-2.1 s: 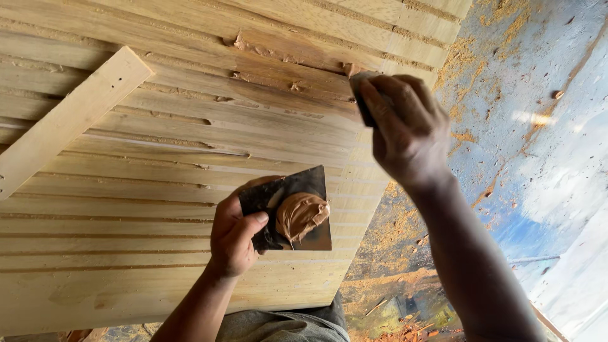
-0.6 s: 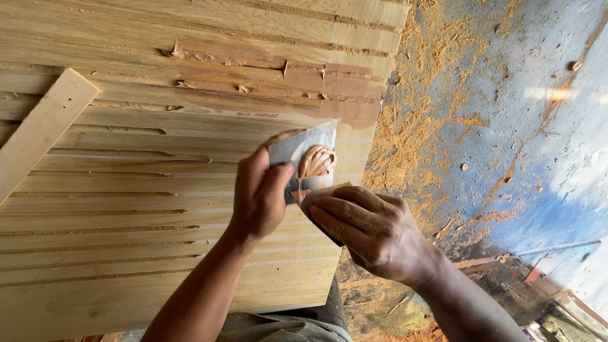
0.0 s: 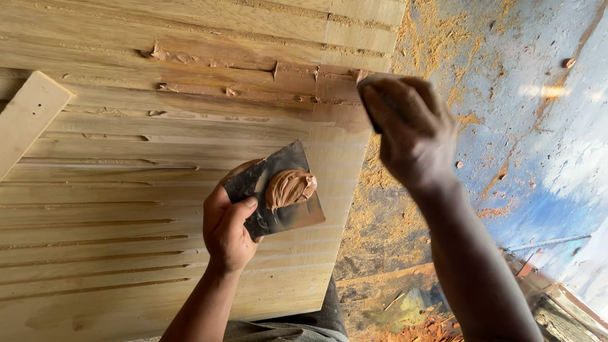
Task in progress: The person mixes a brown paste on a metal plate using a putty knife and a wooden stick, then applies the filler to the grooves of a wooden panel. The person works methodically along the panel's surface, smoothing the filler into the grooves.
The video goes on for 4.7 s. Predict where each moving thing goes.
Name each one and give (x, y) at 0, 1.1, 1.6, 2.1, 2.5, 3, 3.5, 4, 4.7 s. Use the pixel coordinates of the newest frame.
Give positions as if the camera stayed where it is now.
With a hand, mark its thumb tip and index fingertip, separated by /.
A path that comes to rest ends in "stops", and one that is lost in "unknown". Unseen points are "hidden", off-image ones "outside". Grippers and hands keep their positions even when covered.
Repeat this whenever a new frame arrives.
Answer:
square metal plate with brown filler: (276, 192) (217, 221) (183, 223) (161, 224) (178, 207) (204, 218) (135, 228) (144, 228) (201, 235)
flat metal scraper blade: (374, 99) (253, 123) (198, 119) (144, 108) (243, 199) (218, 258) (162, 74) (183, 104) (310, 119)
left hand: (248, 203)/(261, 170) (184, 232)/(194, 194) (149, 237)/(157, 196) (126, 246)/(134, 203) (141, 222)/(153, 181) (173, 211)/(198, 183) (92, 241)/(107, 194) (108, 239)/(121, 198) (162, 240)/(182, 203)
right hand: (372, 93)/(361, 87) (269, 128)/(231, 103) (219, 121)/(168, 97) (159, 120)/(111, 93) (252, 202)/(235, 183) (222, 281)/(194, 267) (168, 70)/(153, 64) (190, 96)/(162, 86) (318, 111)/(304, 101)

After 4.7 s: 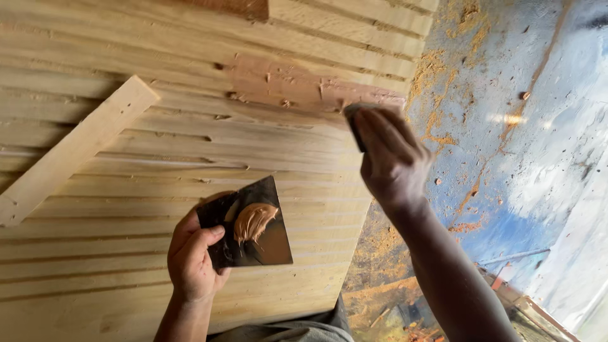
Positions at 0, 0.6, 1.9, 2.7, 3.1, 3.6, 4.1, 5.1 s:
square metal plate with brown filler: (248, 226) (292, 221) (366, 162) (354, 190) (371, 200) (273, 238) (261, 262) (366, 235)
flat metal scraper blade: (360, 123) (406, 107) (429, 159) (435, 148) (418, 192) (440, 133) (219, 99) (376, 110)
left hand: (214, 230)/(231, 197) (263, 221)/(280, 191) (349, 164)/(362, 133) (338, 194)/(344, 168) (347, 209)/(351, 172) (241, 255)/(249, 213) (248, 290)/(235, 255) (351, 257)/(339, 233)
right hand: (366, 117)/(357, 109) (408, 109)/(401, 100) (426, 165)/(417, 150) (432, 154)/(430, 136) (425, 195)/(415, 183) (449, 139)/(446, 116) (232, 77)/(198, 110) (392, 103)/(370, 122)

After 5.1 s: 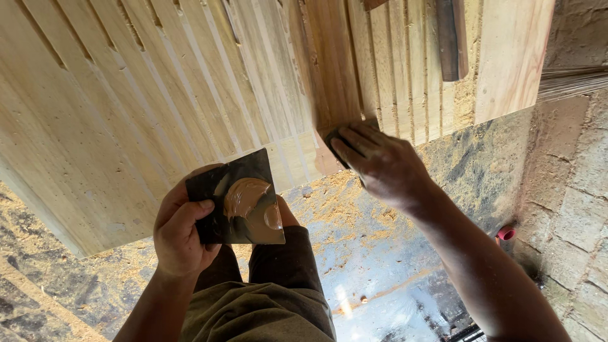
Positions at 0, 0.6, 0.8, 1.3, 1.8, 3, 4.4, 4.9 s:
square metal plate with brown filler: (238, 201) (262, 207) (309, 215) (315, 217) (283, 191) (279, 131) (145, 127) (176, 151)
flat metal scraper blade: (346, 141) (378, 218) (379, 258) (363, 211) (344, 183) (353, 201) (316, 39) (326, 98)
left hand: (202, 202)/(223, 174) (236, 208)/(253, 181) (284, 216)/(296, 195) (290, 208)/(316, 182) (254, 180)/(290, 152) (253, 110)/(281, 95) (105, 131)/(128, 101) (140, 155)/(161, 130)
right hand: (357, 149)/(335, 142) (382, 230)/(376, 214) (382, 267)/(390, 250) (366, 217)/(365, 208) (344, 189)/(337, 187) (369, 217)/(358, 199) (336, 50)/(301, 31) (333, 113)/(312, 96)

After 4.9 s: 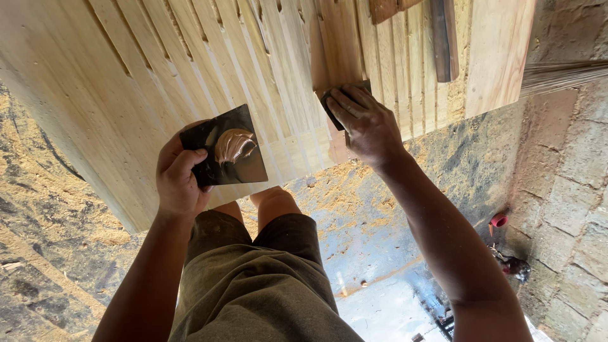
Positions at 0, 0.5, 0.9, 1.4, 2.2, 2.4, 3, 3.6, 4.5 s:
square metal plate with brown filler: (225, 148) (244, 169) (253, 184) (315, 199) (248, 196) (240, 195) (257, 202) (216, 187) (218, 176)
flat metal scraper blade: (340, 103) (350, 144) (356, 172) (360, 239) (309, 29) (314, 51) (343, 172) (312, 29) (310, 25)
left hand: (199, 151)/(214, 131) (218, 171)/(233, 152) (231, 186)/(245, 169) (295, 198)/(303, 187) (221, 199)/(235, 171) (215, 197)/(227, 170) (232, 205)/(245, 181) (190, 191)/(202, 169) (191, 177)/(206, 157)
right hand: (345, 114)/(329, 102) (354, 154)/(338, 145) (364, 182)/(347, 174) (360, 252)/(367, 231) (352, 48)/(305, 29) (344, 55)/(306, 46) (354, 173)/(330, 172) (351, 46)/(312, 24) (338, 30)/(306, 17)

